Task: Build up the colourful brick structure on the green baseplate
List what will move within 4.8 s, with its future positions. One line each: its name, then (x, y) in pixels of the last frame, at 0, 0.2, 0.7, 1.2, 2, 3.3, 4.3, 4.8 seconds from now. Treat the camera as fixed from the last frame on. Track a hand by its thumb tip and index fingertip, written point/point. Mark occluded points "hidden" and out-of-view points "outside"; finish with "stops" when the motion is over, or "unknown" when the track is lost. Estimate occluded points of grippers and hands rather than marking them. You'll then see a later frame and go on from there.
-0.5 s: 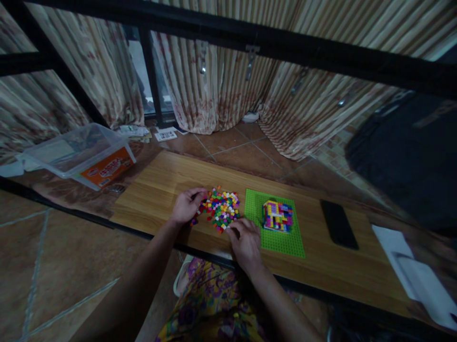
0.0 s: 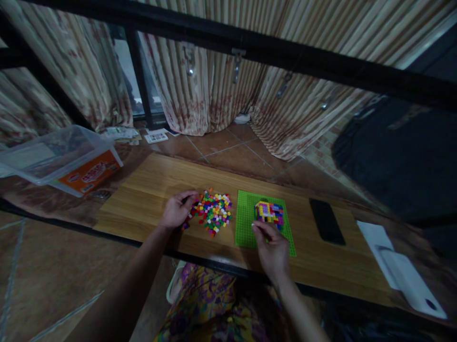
small white brick: (253, 224) (265, 215) (266, 215) (267, 215) (265, 217) (265, 217) (265, 217) hidden
small white brick: (216, 229) (216, 229) (216, 229) (216, 229) (216, 229) (220, 236) (255, 224) (267, 218)
right hand: (257, 227)/(252, 225) (270, 220)/(264, 218) (268, 216)/(265, 217) (269, 221)/(264, 218) (260, 233)/(255, 228) (227, 237)/(221, 233) (257, 228)/(253, 226) (269, 220)/(266, 219)

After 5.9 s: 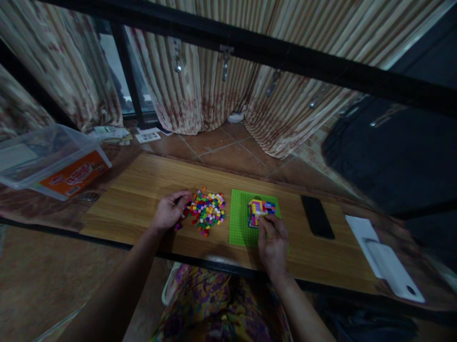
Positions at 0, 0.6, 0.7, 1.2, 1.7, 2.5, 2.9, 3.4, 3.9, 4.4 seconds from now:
small orange brick: hidden hidden (207, 234) (204, 236) (212, 229) (225, 240) stops
small red brick: (206, 234) (206, 234) (206, 234) (203, 236) (212, 229) (230, 225) (230, 220) (224, 217) (226, 218) (252, 220)
right hand: (262, 225)/(257, 218) (264, 230)/(261, 222) (253, 233)/(249, 226) (204, 238)/(202, 234) (212, 231)/(211, 231) (231, 225)/(226, 222) (232, 223)/(225, 219) (227, 223)/(221, 216) (228, 221)/(223, 216) (254, 223)/(252, 219)

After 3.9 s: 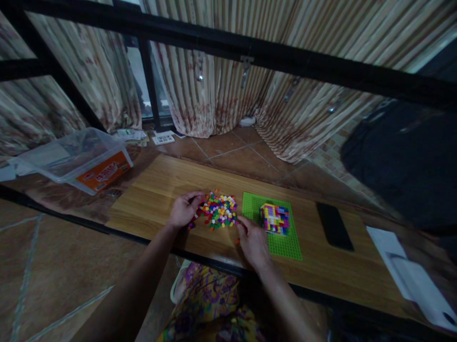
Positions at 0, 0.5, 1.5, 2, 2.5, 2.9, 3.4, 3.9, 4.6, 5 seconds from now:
small orange brick: (238, 241) (238, 241) (238, 241) (238, 241) (238, 241) (238, 241) (235, 241) (268, 221) (267, 218) (266, 217)
small red brick: (237, 219) (264, 223) (270, 219) (270, 219) (271, 220) hidden hidden hidden hidden hidden
right hand: (240, 223)/(234, 218) (266, 226)/(263, 223) (271, 219)/(268, 221) (272, 222)/(265, 220) (276, 226)/(271, 218) (249, 244)/(244, 239) (238, 243)/(234, 241) (272, 229)/(265, 222) (268, 221)/(264, 221) (267, 221)/(263, 219)

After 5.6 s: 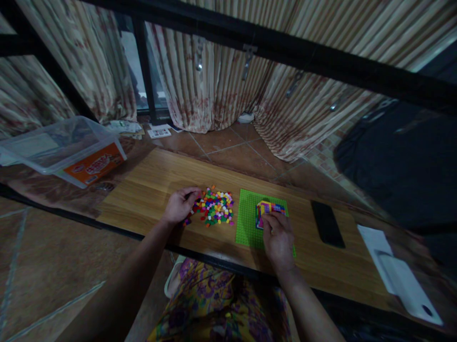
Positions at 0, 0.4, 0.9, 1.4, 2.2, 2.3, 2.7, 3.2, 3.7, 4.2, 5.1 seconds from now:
small pink brick: (231, 222) (231, 222) (232, 222) (242, 225) (265, 216) (265, 216) (264, 217) (266, 217) (267, 218) hidden hidden
small yellow brick: hidden hidden hidden hidden hidden hidden hidden hidden (230, 218) (230, 218) (248, 220)
right hand: (265, 220)/(260, 218) (266, 222)/(260, 216) (234, 225)/(231, 223) (244, 227)/(240, 226) (268, 221)/(263, 218) (267, 221)/(263, 218) (266, 221)/(264, 220) (267, 226)/(264, 218) (269, 227)/(265, 218) (243, 232)/(237, 227) (250, 224)/(244, 220)

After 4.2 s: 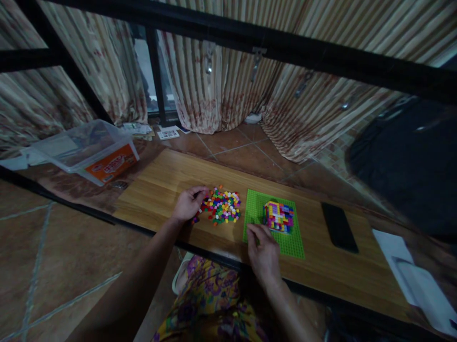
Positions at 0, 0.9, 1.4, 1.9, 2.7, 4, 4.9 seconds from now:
small yellow brick: (236, 219) (255, 220) (270, 218) (271, 218) (270, 217) hidden hidden
left hand: (206, 192)/(209, 191) (207, 192)/(209, 190) (207, 192)/(209, 190) (206, 192)/(209, 190) (206, 192)/(209, 190) (214, 183)/(220, 187) (202, 213)/(203, 206)
right hand: (250, 231)/(244, 227) (257, 224)/(251, 220) (273, 221)/(269, 219) (273, 222)/(270, 220) (274, 224)/(269, 219) (226, 192)/(216, 191) (239, 217)/(233, 211)

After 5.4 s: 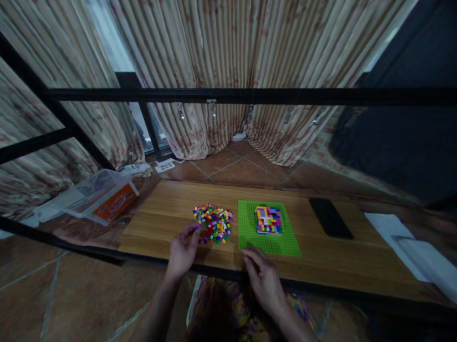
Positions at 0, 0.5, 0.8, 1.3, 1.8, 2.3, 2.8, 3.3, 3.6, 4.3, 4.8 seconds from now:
small lilac brick: (199, 229) (247, 277) (250, 280) (257, 266) (254, 257) (257, 250) (264, 228) stops
left hand: (200, 231)/(201, 228) (248, 272)/(245, 287) (251, 272)/(248, 289) (255, 259)/(256, 272) (248, 253)/(250, 255) (248, 253)/(250, 255) (248, 253)/(251, 257) (257, 249)/(257, 229) (259, 249)/(259, 226) stops
right hand: (248, 259)/(239, 252) (248, 284)/(244, 271) (252, 286)/(245, 278) (260, 270)/(254, 262) (257, 261)/(251, 255) (258, 255)/(255, 250) (265, 230)/(266, 230) (261, 227)/(266, 231) (270, 232)/(267, 225) (269, 237)/(263, 227) (271, 237)/(263, 226)

